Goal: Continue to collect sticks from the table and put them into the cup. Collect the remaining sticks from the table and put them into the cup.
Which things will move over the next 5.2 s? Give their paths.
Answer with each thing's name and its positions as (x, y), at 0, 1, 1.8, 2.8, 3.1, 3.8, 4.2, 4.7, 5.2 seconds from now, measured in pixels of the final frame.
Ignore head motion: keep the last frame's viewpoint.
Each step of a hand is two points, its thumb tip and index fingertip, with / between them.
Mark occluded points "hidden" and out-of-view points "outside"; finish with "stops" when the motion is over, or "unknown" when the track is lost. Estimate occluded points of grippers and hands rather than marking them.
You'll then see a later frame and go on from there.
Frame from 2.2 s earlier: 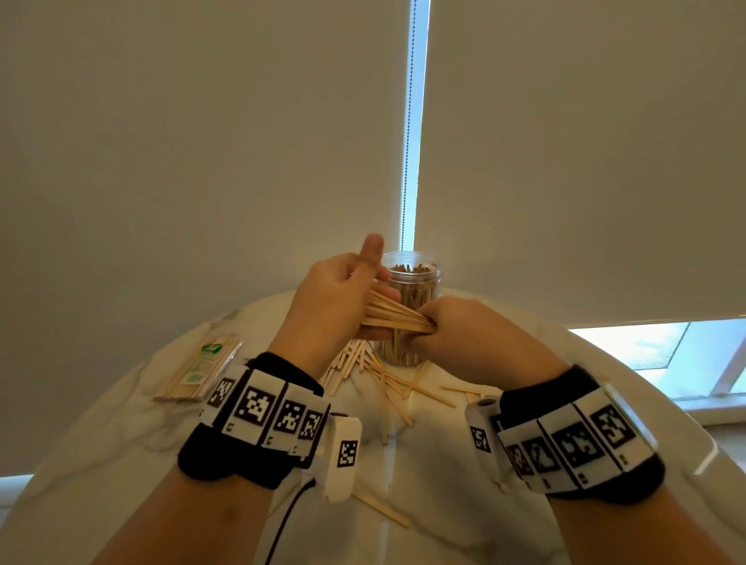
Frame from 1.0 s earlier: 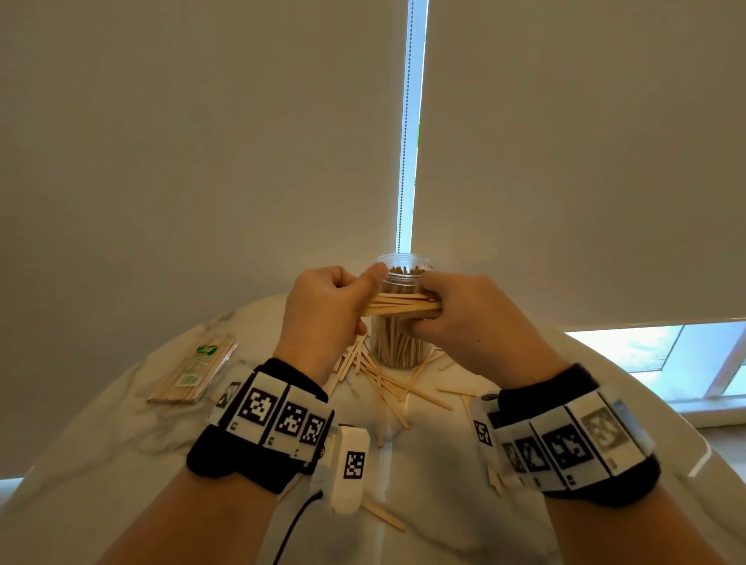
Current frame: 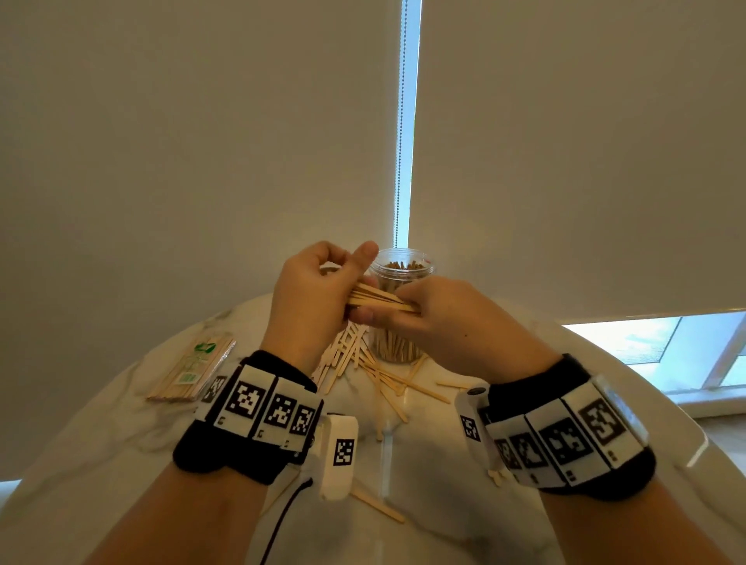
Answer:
bundle of wooden sticks: (385, 301) (419, 250) (400, 275) hidden hidden hidden hidden hidden hidden
left hand: (370, 240)/(360, 275) (449, 286)/(359, 244) (425, 295)/(375, 264) (301, 412)/(240, 417) (318, 473)/(299, 458) (390, 505)/(365, 471) (433, 393)/(448, 442) (250, 399)/(221, 368) (292, 398)/(277, 395)
right hand: (359, 311)/(398, 335) (425, 226)/(440, 247) (391, 262)/(384, 263) (466, 430)/(486, 417) (493, 464)/(497, 447) (508, 546)/(515, 516) (432, 464)/(422, 472) (530, 384)/(544, 349) (543, 385)/(551, 376)

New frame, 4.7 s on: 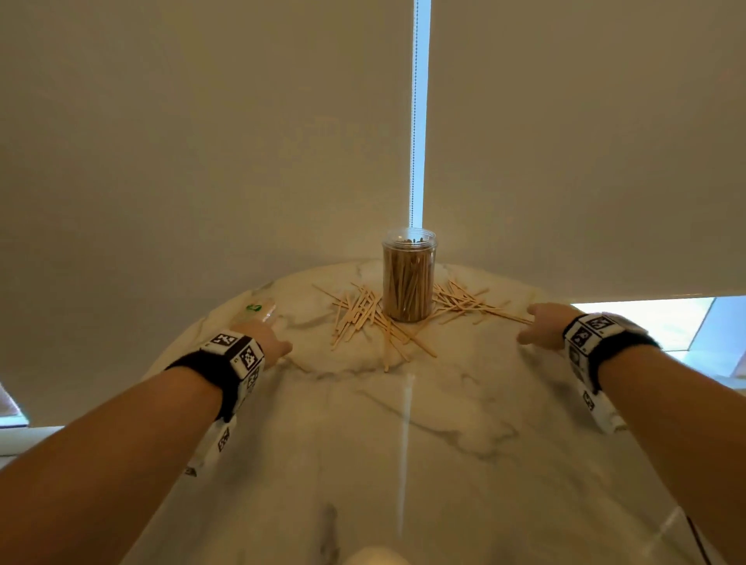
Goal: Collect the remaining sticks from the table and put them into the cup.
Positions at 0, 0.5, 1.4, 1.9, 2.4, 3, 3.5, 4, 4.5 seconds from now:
bundle of wooden sticks: (357, 313) (357, 313) (361, 318) (342, 338) (357, 317) (364, 301) (344, 281) (359, 246) (383, 248)
left hand: (292, 339)/(269, 318) (322, 343)/(311, 342) (360, 335)/(352, 331) (354, 312)/(342, 337) (368, 296)/(379, 307) (394, 295)/(382, 314) (344, 239)/(349, 253) (365, 224)/(380, 233) (393, 231)/(413, 251)
right hand: (515, 337)/(532, 311) (527, 339)/(536, 333) (510, 361)/(518, 360) (458, 354)/(459, 357) (366, 325)/(368, 323) (364, 232)/(357, 252) (349, 304)/(361, 324) (362, 280)/(372, 294) (385, 277)/(386, 291)

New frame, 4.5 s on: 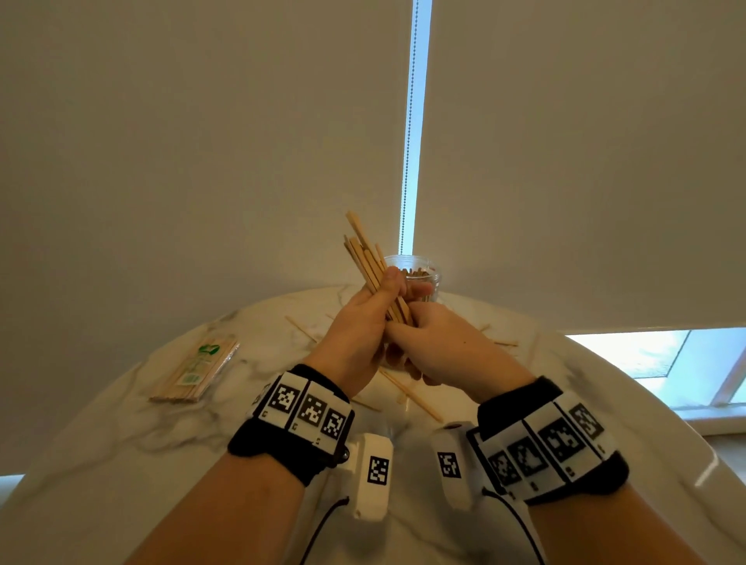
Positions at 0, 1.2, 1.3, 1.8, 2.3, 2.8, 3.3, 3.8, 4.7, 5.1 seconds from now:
bundle of wooden sticks: (385, 289) (392, 321) (394, 331) (400, 306) (418, 313) (408, 312) (466, 280) (405, 273) (400, 286) hidden
left hand: (397, 266)/(426, 296) (380, 250)/(397, 271) (389, 266)/(413, 296) (376, 264)/(382, 289) (410, 251)/(399, 305) (391, 263)/(399, 305) (427, 293)/(365, 257) (415, 295)/(380, 258) stops
right hand: (384, 325)/(385, 343) (388, 342)/(405, 354) (378, 348)/(400, 357) (402, 315)/(419, 314) (408, 324)/(438, 343) (422, 284)/(438, 334) (497, 255)/(490, 303) (391, 255)/(413, 254) (383, 265)/(391, 271) (382, 263)/(392, 276)

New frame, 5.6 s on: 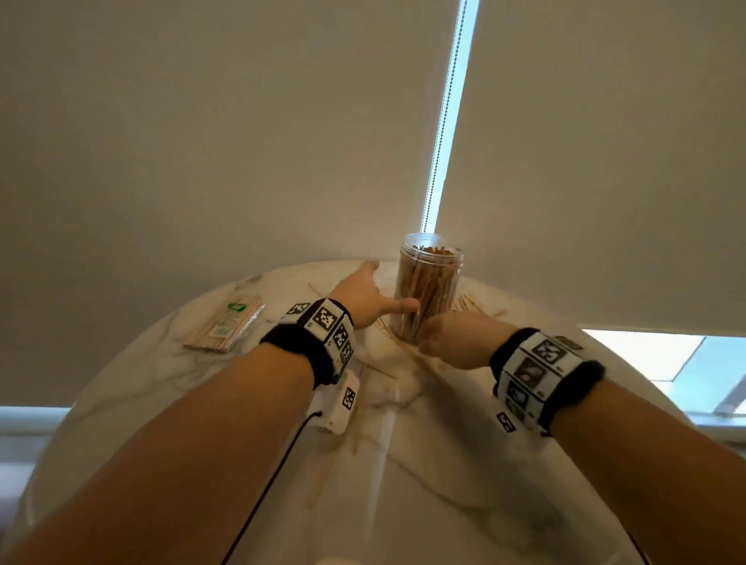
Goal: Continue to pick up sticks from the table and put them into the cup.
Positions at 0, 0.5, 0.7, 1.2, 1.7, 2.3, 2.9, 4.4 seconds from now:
bundle of wooden sticks: (480, 323) (480, 323) (480, 323) (480, 323) (480, 323) (480, 323) (480, 323) (479, 379)
left hand: (425, 304)/(380, 267) (366, 415)/(349, 400) (365, 409)/(359, 402) (351, 382)/(341, 393) (439, 340)/(444, 383) (431, 423)/(440, 428) (326, 293)/(313, 299) (340, 373)/(336, 367)
right hand: (419, 345)/(422, 352) (448, 365)/(450, 362) (472, 400)/(485, 402) (501, 452)/(507, 435) (426, 410)/(420, 413) (401, 361)/(407, 414) (520, 308)/(539, 321) (493, 378)/(490, 384)

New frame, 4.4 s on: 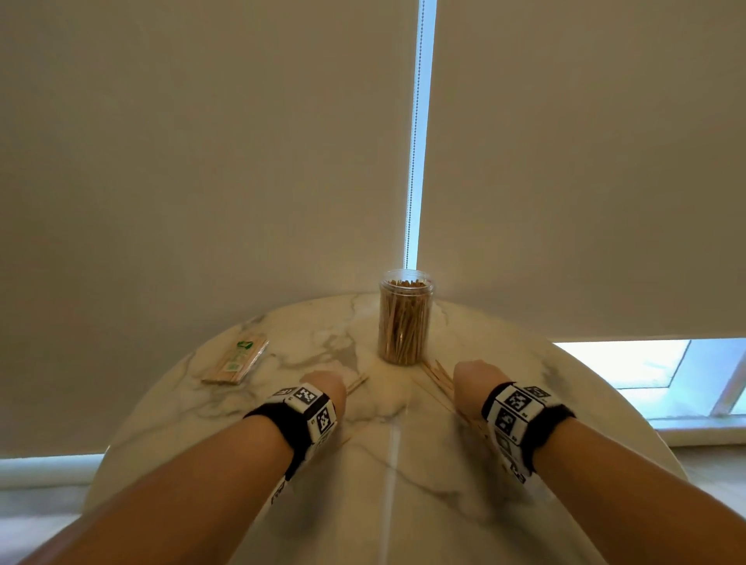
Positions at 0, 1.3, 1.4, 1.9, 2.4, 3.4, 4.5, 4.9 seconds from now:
bundle of wooden sticks: (452, 390) (377, 346) (376, 348) (336, 342) (346, 355) (346, 379) (400, 385) (402, 388)
left hand: (334, 393)/(332, 389) (373, 334)/(398, 344) (377, 319)/(407, 345) (344, 320)/(351, 329) (377, 345)/(360, 369) (341, 316)/(350, 332) (382, 311)/(398, 333) (391, 329)/(383, 360)
right hand: (463, 388)/(462, 394) (372, 351)/(366, 356) (374, 355)/(364, 360) (345, 407)/(365, 384) (391, 336)/(394, 323) (372, 471)/(376, 422) (411, 409)/(427, 432) (399, 400)/(412, 411)

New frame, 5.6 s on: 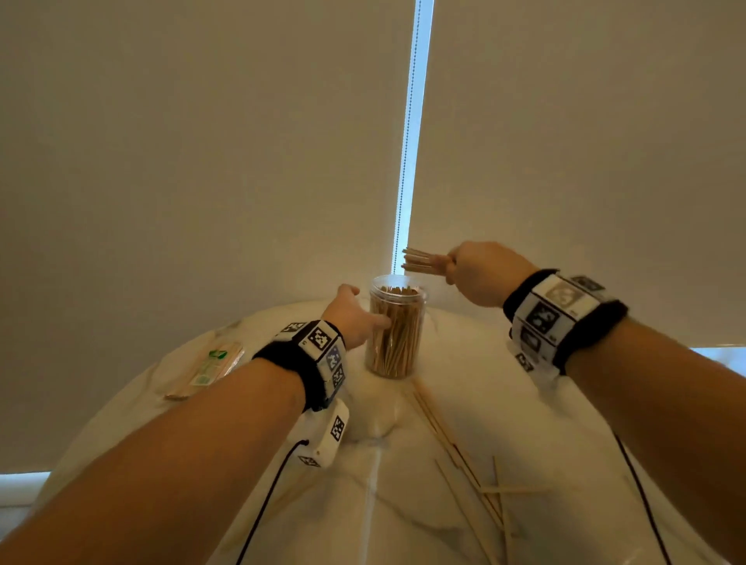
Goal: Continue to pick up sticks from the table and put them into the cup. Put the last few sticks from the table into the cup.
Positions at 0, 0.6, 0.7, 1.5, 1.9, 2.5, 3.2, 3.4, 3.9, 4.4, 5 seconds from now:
bundle of wooden sticks: (434, 263) (407, 279) (407, 277) (396, 294) (402, 304) hidden hidden hidden hidden hidden hidden
small bunch of wooden sticks: (449, 437) (449, 437) (449, 437) (449, 437) (449, 437) (449, 437) (434, 445) (428, 442) (435, 448) (428, 445) (430, 396)
few thin wooden sticks: hidden hidden hidden hidden hidden hidden (297, 479) (297, 479) (328, 450) (348, 460) (338, 400)
single wooden stick: (162, 445) (162, 445) (162, 445) (162, 445) (162, 445) (162, 445) (190, 439) (207, 448) hidden hidden hidden
left hand: (392, 322)/(358, 292) (423, 315)/(380, 275) (426, 316)/(382, 274) (422, 316)/(379, 276) (420, 316)/(377, 275) (419, 316)/(371, 276) (196, 450)/(183, 427) (194, 451)/(191, 437) (337, 479)/(311, 457) (345, 483)/(333, 462) (337, 410)/(335, 432)
right hand: (448, 262)/(453, 277) (406, 268)/(409, 264) (409, 271)/(411, 268) (387, 284)/(387, 285) (391, 291)/(388, 289) (396, 269)/(396, 275) (419, 440)/(445, 437) (428, 443)/(440, 436) (433, 447)/(439, 433) (434, 444)/(435, 436) (424, 404)/(427, 405)

